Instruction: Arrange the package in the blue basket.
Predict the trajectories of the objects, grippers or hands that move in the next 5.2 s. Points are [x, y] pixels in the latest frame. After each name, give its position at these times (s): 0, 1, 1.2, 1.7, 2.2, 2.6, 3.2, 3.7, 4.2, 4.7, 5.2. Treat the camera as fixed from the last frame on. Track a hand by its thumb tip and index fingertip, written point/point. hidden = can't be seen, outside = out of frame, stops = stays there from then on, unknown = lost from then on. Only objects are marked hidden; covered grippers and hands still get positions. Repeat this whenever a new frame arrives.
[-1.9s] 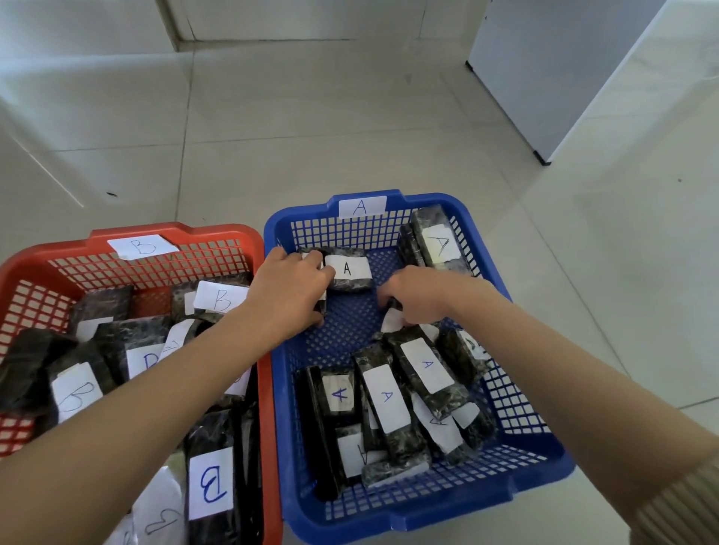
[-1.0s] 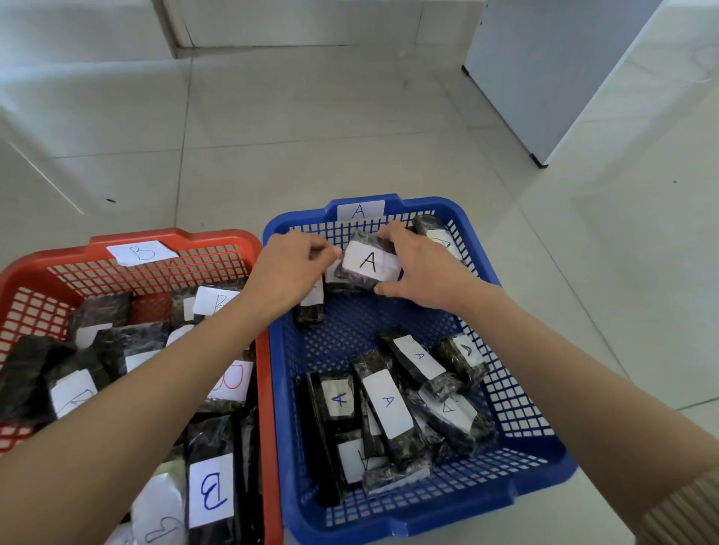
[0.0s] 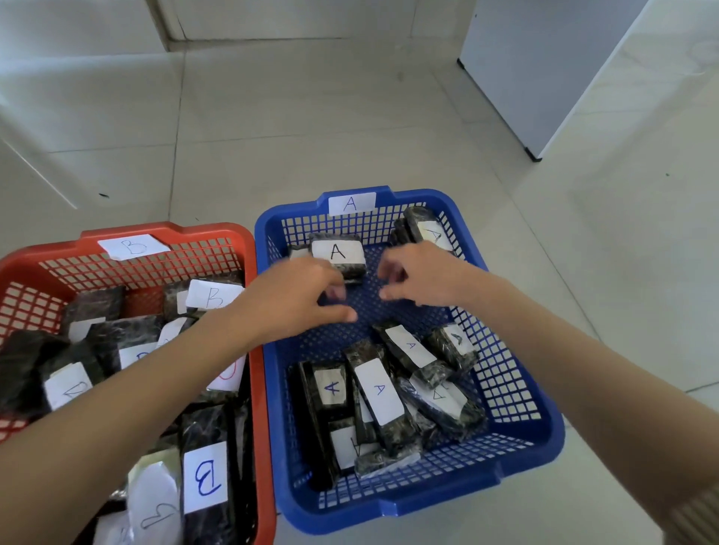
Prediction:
long dark package, long A label: [380, 393] [377, 382] [371, 371] [353, 306] [345, 300] [345, 301] [380, 264] [374, 271] [385, 276] stops
long dark package, long A label: [411, 348] [413, 354] [413, 350] [386, 280] [378, 285] [377, 272] [372, 295] hidden hidden hidden hidden
flat dark package, long A label: [363, 411] [363, 411] [363, 411] [363, 411] [363, 411] [363, 411] [363, 411] [363, 411] [342, 380] [372, 269] [433, 236]
left hand: [362, 313]/[343, 293] [368, 363]/[362, 342] [360, 352]/[354, 329] [352, 279]/[337, 274] [341, 272]/[335, 267] [342, 271]/[331, 276] [345, 247]/[345, 233] [317, 272]/[334, 242] [326, 268]/[336, 243] [381, 265]/[378, 269] [417, 239]/[417, 241]
right hand: [380, 294]/[379, 275] [383, 356]/[383, 325] [390, 348]/[374, 315] [392, 256]/[378, 226] [384, 319]/[383, 277] [383, 293]/[377, 268] [379, 261]/[387, 230] [371, 296]/[376, 263] [344, 361]/[332, 335] [382, 240]/[379, 233] [467, 235]/[464, 208]

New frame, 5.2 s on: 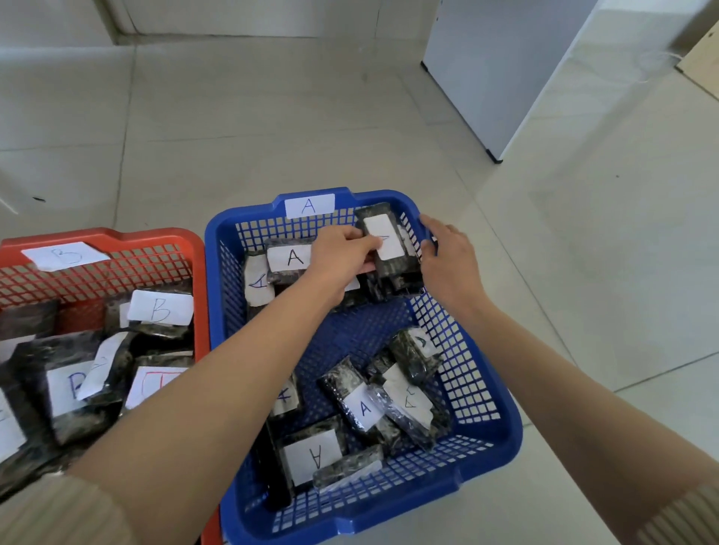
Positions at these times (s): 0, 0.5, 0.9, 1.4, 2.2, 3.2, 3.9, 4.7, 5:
flat dark package, long A label: [385, 239] [344, 263] [345, 264] [343, 264] [318, 263] stops
small dark package, black A label: [415, 352] [415, 352] [415, 352] [415, 352] [375, 319] [281, 232] [286, 302] [263, 309] [263, 309]
small square package, blue A label: [285, 397] [285, 397] [285, 397] [285, 397] [285, 397] [285, 397] [285, 397] [289, 364] [327, 282]
long narrow package, yellow A label: [272, 463] [272, 463] [272, 463] [272, 463] [272, 463] [272, 463] [272, 463] [272, 463] [258, 423]
left hand: [378, 241]/[378, 243] [344, 262]/[333, 262] [358, 269]/[343, 258] [355, 305]/[349, 265] [322, 269]/[313, 241] [221, 222]/[210, 210] [218, 223]/[212, 216] [280, 334]/[265, 320] [265, 407]/[264, 371]
right hand: [428, 236]/[425, 210] [377, 268]/[379, 230] [377, 264]/[377, 221] [376, 269]/[377, 221] [364, 347]/[352, 296] [276, 255]/[304, 209] [322, 331]/[307, 292] [293, 395]/[273, 339] [321, 313]/[316, 260]

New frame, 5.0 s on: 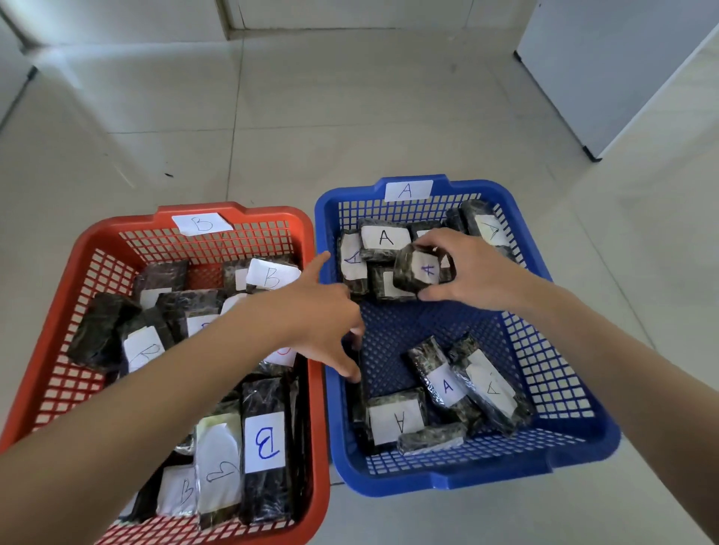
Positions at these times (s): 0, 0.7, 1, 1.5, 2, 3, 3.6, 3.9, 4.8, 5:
small square package, blue A label: [424, 267] [440, 242] [404, 271] [394, 271] stops
long narrow package, yellow A label: [355, 388] [376, 314] [344, 256] [350, 244] [410, 232] [388, 325] [381, 306] [413, 304] stops
wide flat package, red A label: [395, 419] [395, 419] [395, 419] [395, 419] [395, 419] [395, 419] [395, 419] [392, 421] [385, 270] [372, 258]
left hand: [361, 375]/[355, 343] [404, 306]/[396, 282] [350, 237]/[335, 222] [342, 223]/[327, 192] [349, 205]/[339, 182] [332, 240]/[311, 203] [331, 241]/[312, 203] [331, 240]/[312, 203] [390, 259]/[377, 254] [374, 241]/[365, 237]
right hand: [413, 296]/[411, 246] [416, 277]/[421, 222] [396, 288]/[399, 244] [395, 296]/[396, 245] [405, 242]/[405, 227] [404, 331]/[396, 320] [405, 322]/[388, 315] [383, 405]/[378, 384] [420, 362]/[434, 325] [407, 376]/[418, 323]

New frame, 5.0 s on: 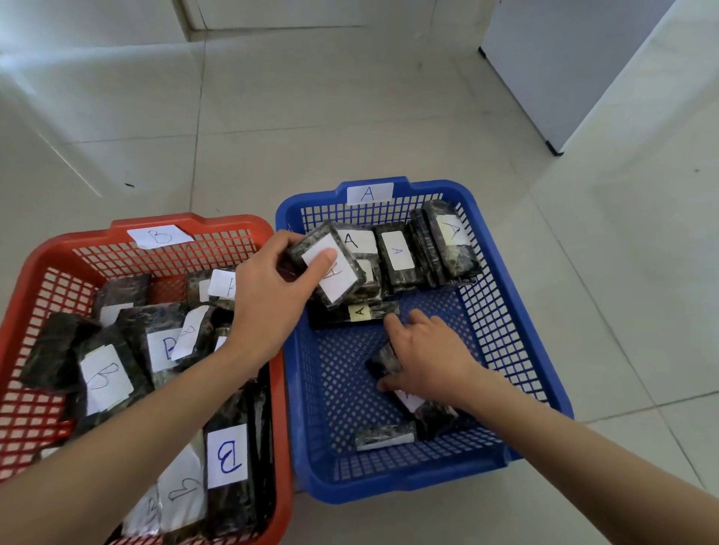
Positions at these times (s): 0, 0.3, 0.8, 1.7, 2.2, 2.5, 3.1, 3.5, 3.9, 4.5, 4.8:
wide flat package, red A label: [328, 266] [334, 243] [338, 227] [392, 295] [340, 247] [347, 283] [355, 299] [354, 300] [355, 300] [407, 315] [402, 278]
long dark package, small blue A label: [409, 390] [419, 305] [405, 249] stops
long dark package, white A label: [438, 391] [438, 391] [438, 391] [466, 379] [464, 286] [429, 329] [436, 320] [446, 333] [461, 331] stops
left hand: [330, 249]/[322, 245] [328, 228]/[325, 224] [328, 224]/[327, 212] [391, 277]/[389, 260] [335, 232]/[320, 220] [339, 259]/[331, 251] [353, 278]/[342, 270] [351, 277]/[340, 269] [353, 279]/[342, 269] [386, 280]/[379, 269] [308, 251]/[283, 217]
right hand: [375, 378]/[386, 325] [406, 273]/[412, 259] [408, 214]/[410, 184] [431, 371]/[443, 336] [426, 272]/[427, 247] [442, 358]/[422, 320] [420, 330]/[424, 293] [438, 341]/[427, 299] [459, 363]/[444, 294] [421, 313]/[418, 298] [421, 274]/[420, 260]

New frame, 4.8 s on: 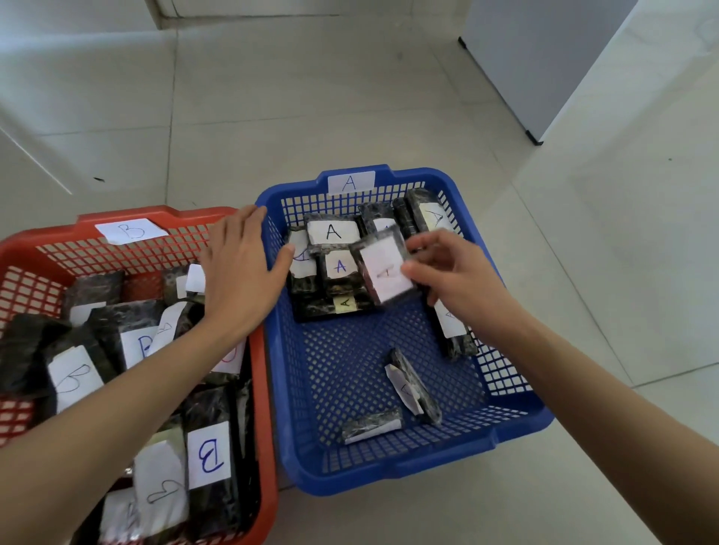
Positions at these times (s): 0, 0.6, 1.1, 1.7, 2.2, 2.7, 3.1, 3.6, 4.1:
wide flat package, red A label: [385, 267] [329, 227] [340, 227] stops
thin wrapped package, white A label: [412, 387] [412, 387] [412, 387] [416, 372] [461, 310] [451, 310] [458, 296] stops
small narrow package, white A label: [372, 426] [372, 426] [372, 426] [373, 426] [379, 394] [401, 334] [408, 332] [430, 304] [434, 300]
left hand: [289, 242]/[262, 208] [275, 242]/[260, 204] [312, 235]/[314, 231] [387, 420]/[375, 402] [390, 393]/[393, 370] [398, 327]/[397, 317] [403, 325]/[403, 317] [423, 303]/[421, 297] [294, 273]/[265, 223]
right hand: [405, 263]/[404, 248] [323, 226]/[318, 205] [346, 228]/[339, 206] [394, 351]/[401, 331] [453, 279]/[444, 269] [447, 321]/[433, 299] [487, 341]/[475, 324] [422, 325]/[425, 275] [442, 324]/[441, 301]

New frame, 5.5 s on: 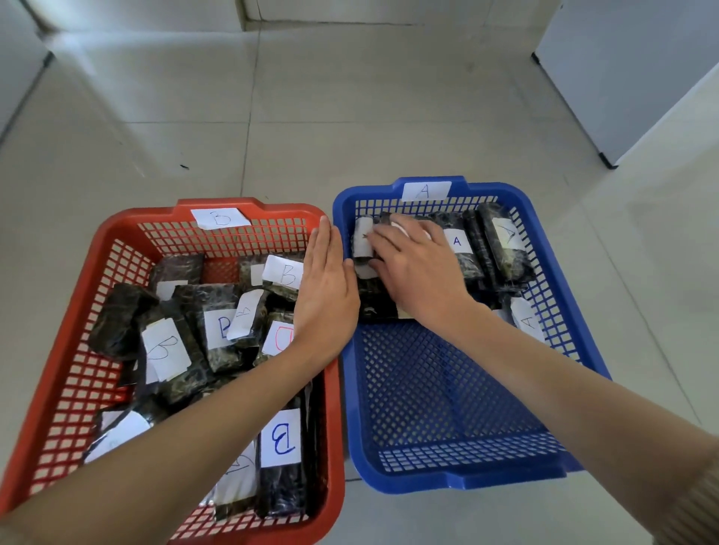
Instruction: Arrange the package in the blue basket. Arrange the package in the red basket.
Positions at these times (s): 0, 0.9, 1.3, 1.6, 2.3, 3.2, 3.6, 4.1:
small narrow package, white A label: [363, 238] [347, 233] stops
short dark package, thin B label: [283, 274] [163, 237] [170, 264] [179, 252] [179, 254] [197, 274] stops
wide dark package, blue B label: [217, 324] [217, 324] [217, 324] [217, 324] [217, 325] [255, 259] stops
thin dark package, white B label: [247, 315] [247, 315] [247, 315] [247, 315] [267, 346] hidden hidden hidden
left hand: [346, 254]/[334, 216] [153, 223]/[135, 207] [159, 252]/[143, 234] [165, 240]/[149, 225] [164, 239]/[154, 229] [188, 256]/[174, 243] stops
right hand: [375, 258]/[378, 238] [276, 259]/[265, 248] [283, 273]/[229, 262] [246, 269]/[232, 268] [219, 319]/[220, 296] [259, 289]/[241, 236] [279, 293]/[255, 232] [275, 294]/[244, 186]

